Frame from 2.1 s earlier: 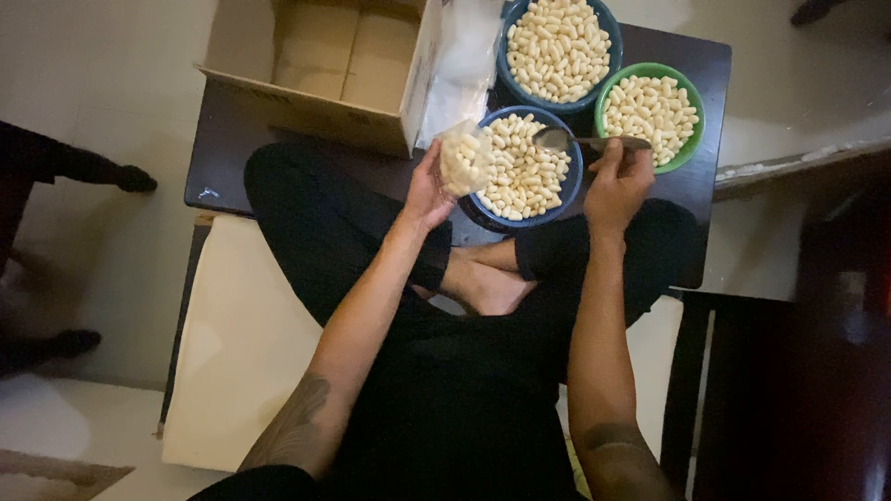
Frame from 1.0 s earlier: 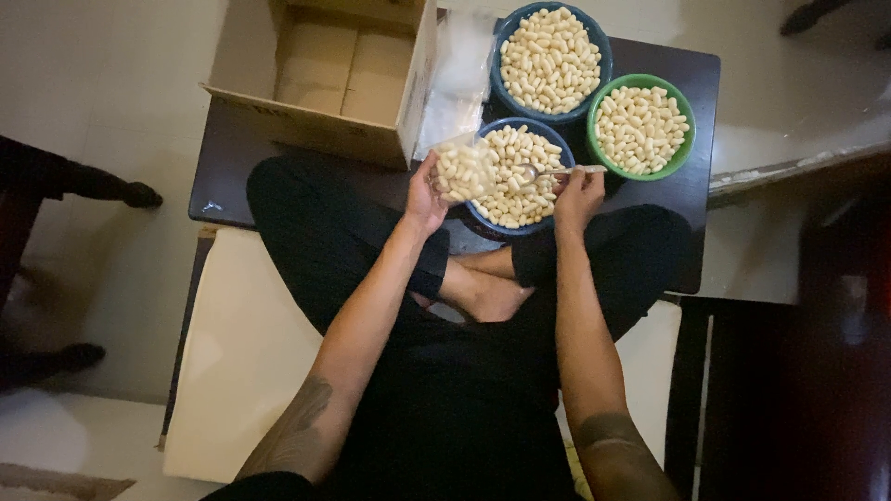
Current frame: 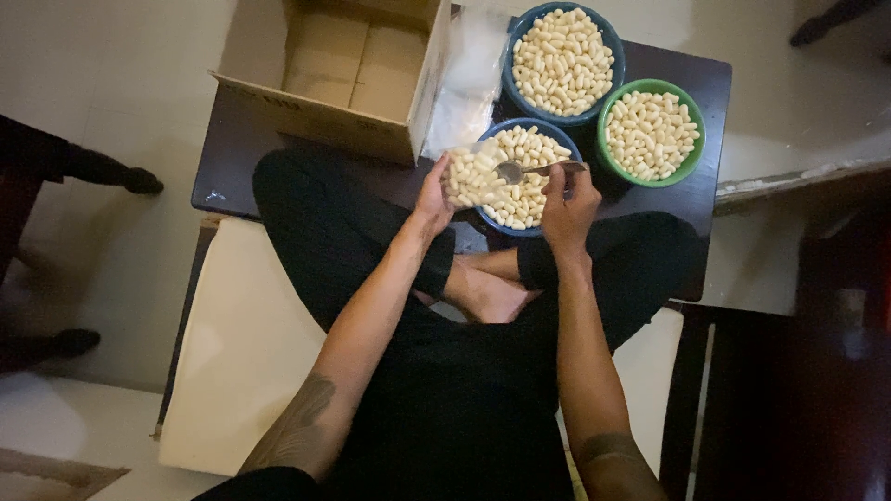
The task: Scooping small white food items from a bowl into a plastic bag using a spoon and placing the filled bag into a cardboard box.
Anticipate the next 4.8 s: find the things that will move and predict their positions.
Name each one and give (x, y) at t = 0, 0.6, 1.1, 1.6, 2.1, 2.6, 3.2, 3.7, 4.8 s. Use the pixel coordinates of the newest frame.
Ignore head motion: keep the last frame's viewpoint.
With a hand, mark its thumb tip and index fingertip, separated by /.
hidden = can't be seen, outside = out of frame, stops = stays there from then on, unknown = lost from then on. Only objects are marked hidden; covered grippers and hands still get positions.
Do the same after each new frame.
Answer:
metal spoon: (539, 168) (560, 167) (543, 177) (561, 175) (560, 175) (543, 159) (532, 161) (514, 169) (551, 173)
clear plastic bag of white snacks: (475, 177) (459, 172) (458, 169) (471, 173) (472, 175) (478, 173) (471, 170) (473, 170) (462, 168)
right hand: (555, 164)/(553, 171) (580, 164)/(575, 168) (561, 169)/(558, 171) (590, 172)/(587, 174) (592, 171)/(588, 172) (567, 156)/(559, 161) (554, 163)/(543, 165) (527, 170)/(520, 171) (571, 171)/(570, 172)

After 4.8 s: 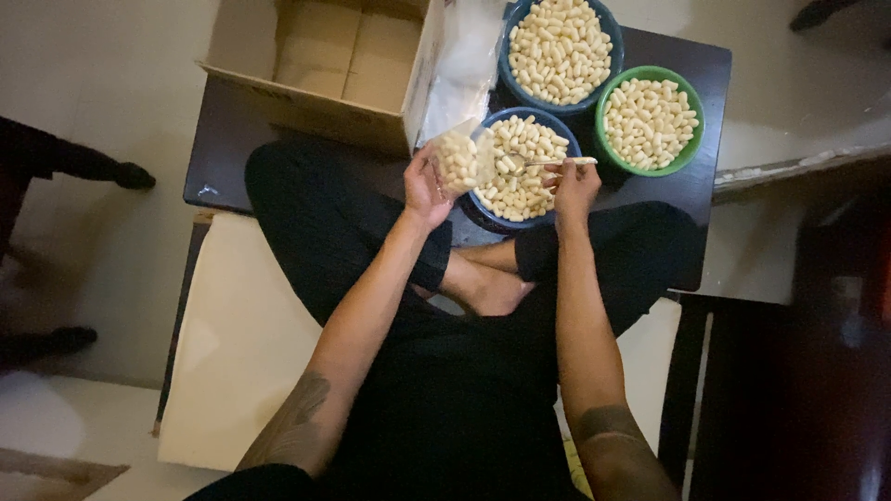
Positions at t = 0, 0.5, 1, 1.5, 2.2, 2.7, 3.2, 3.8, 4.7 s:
metal spoon: (548, 163) (560, 157) (527, 160) (516, 163) (519, 172) (527, 171) (520, 167) (573, 139) (560, 157)
left hand: (429, 143)/(452, 142) (428, 145)/(450, 145) (419, 143)/(452, 140) (413, 141)/(455, 139) (420, 141)/(457, 142) (424, 142)/(457, 143) (426, 140)/(463, 146) (447, 144)/(471, 147) (431, 138)/(463, 142)
right hand: (569, 161)/(568, 161) (592, 156)/(589, 159) (548, 150)/(541, 160) (538, 150)/(534, 164) (540, 160)/(535, 173) (550, 162)/(540, 169) (530, 161)/(522, 167) (611, 149)/(597, 142) (586, 157)/(582, 158)

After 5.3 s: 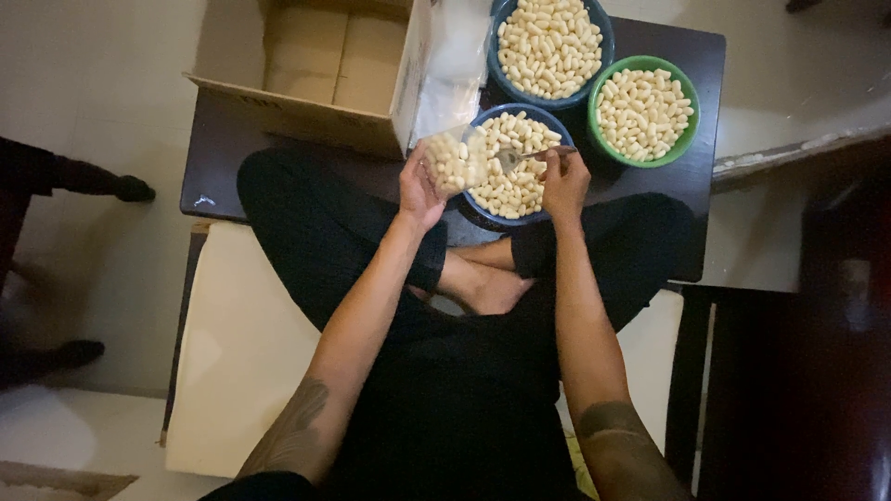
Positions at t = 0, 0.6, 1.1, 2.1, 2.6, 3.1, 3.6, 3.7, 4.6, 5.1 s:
metal spoon: (535, 154) (547, 156) (557, 151) (566, 133) (530, 165) (545, 161) (550, 140) (532, 142) (559, 140) (528, 168)
left hand: (419, 141)/(442, 140) (425, 143)/(446, 141) (434, 144)/(455, 143) (433, 138)/(458, 141) (429, 137)/(451, 139) (431, 140)/(451, 142) (444, 142)/(463, 144) (449, 139)/(469, 146) (439, 138)/(466, 141) (443, 146)/(460, 148)
right hand: (552, 153)/(546, 153) (573, 154)/(572, 156) (590, 145)/(585, 146) (596, 129)/(586, 134) (546, 162)/(544, 160) (572, 154)/(569, 158) (587, 133)/(577, 138) (556, 133)/(549, 141) (587, 133)/(579, 142) (540, 166)/(537, 166)

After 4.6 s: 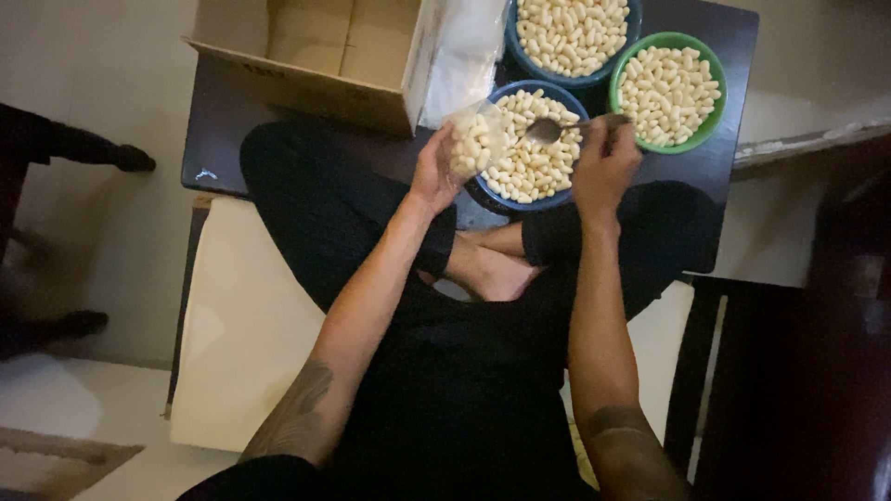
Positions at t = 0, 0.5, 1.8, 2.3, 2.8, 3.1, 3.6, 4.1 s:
metal spoon: (574, 125) (537, 153) (548, 130) (552, 129) (562, 128) (549, 139) (544, 165) (520, 171)
left hand: (446, 118)/(475, 122) (450, 127)/(467, 129) (462, 131)/(472, 130) (462, 132)/(472, 131) (462, 135)/(472, 132) (464, 135)/(472, 131) (445, 129)/(464, 128) (456, 134)/(458, 135)
right hand: (604, 119)/(594, 128) (550, 151)/(546, 151) (571, 123)/(571, 126) (584, 123)/(577, 125) (597, 125)/(588, 125) (568, 134)/(562, 138) (565, 162)/(567, 164) (534, 158)/(543, 138)

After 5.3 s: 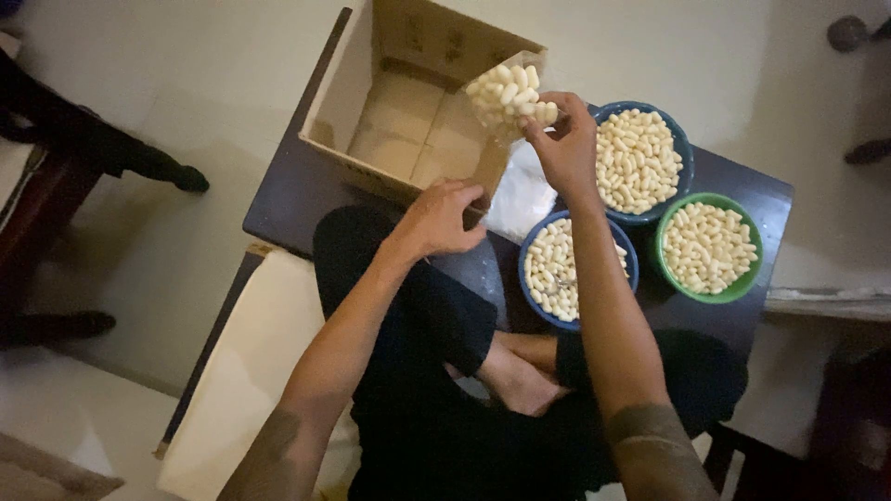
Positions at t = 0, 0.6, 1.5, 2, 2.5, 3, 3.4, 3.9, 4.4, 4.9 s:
metal spoon: (565, 285) (565, 285) hidden hidden hidden (634, 303) (659, 316) (709, 334) stops
clear plastic bag of white snacks: (508, 96) (468, 100) (470, 94) (468, 90) (496, 106) stops
empty clear plastic bag: hidden hidden hidden hidden hidden (535, 194) (527, 200) (563, 232) (576, 260) (547, 265)
left hand: (483, 227)/(477, 209) (448, 109)/(462, 69) (456, 62)/(455, 78) (446, 74)/(441, 53) (558, 254)/(556, 245) (528, 218)/(542, 186) (527, 170)/(520, 149) (552, 271)/(564, 238) (559, 314)/(569, 299) (529, 259)/(524, 232)
right hand: (525, 118)/(542, 100) (486, 118)/(486, 91) (480, 106)/(486, 112) (487, 114)/(490, 117) (600, 231)/(598, 228) (614, 274)/(617, 265) (618, 285)/(621, 277) (598, 277)/(595, 270) (575, 270)/(572, 266) (558, 282)/(551, 276)

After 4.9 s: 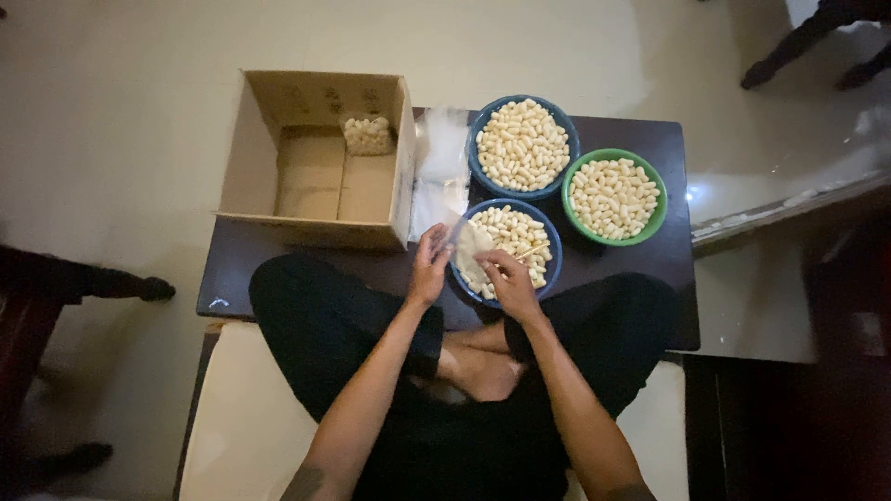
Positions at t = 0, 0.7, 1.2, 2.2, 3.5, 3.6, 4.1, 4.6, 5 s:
metal spoon: (528, 253) (528, 253) (528, 253) (528, 253) hidden hidden (508, 258) (506, 253) (521, 241)
empty clear plastic bag: (469, 249) (471, 250) (475, 247) (479, 250) (453, 267) (458, 267) (452, 249) (445, 242) (443, 244)
left hand: (452, 249)/(443, 226) (446, 241)/(446, 239) (440, 239)/(442, 238) (447, 237)/(450, 234) (419, 229)/(438, 223) (433, 238)/(450, 240) (423, 228)/(437, 230) (408, 224)/(428, 225) (408, 224)/(429, 224)
right hand: (483, 262)/(476, 258) (482, 267)/(485, 256) (500, 257)/(501, 250) (484, 273)/(492, 240) (495, 251)/(491, 250) (492, 250)/(488, 248) (538, 246)/(551, 240) (528, 235)/(526, 240) (557, 228)/(552, 232)

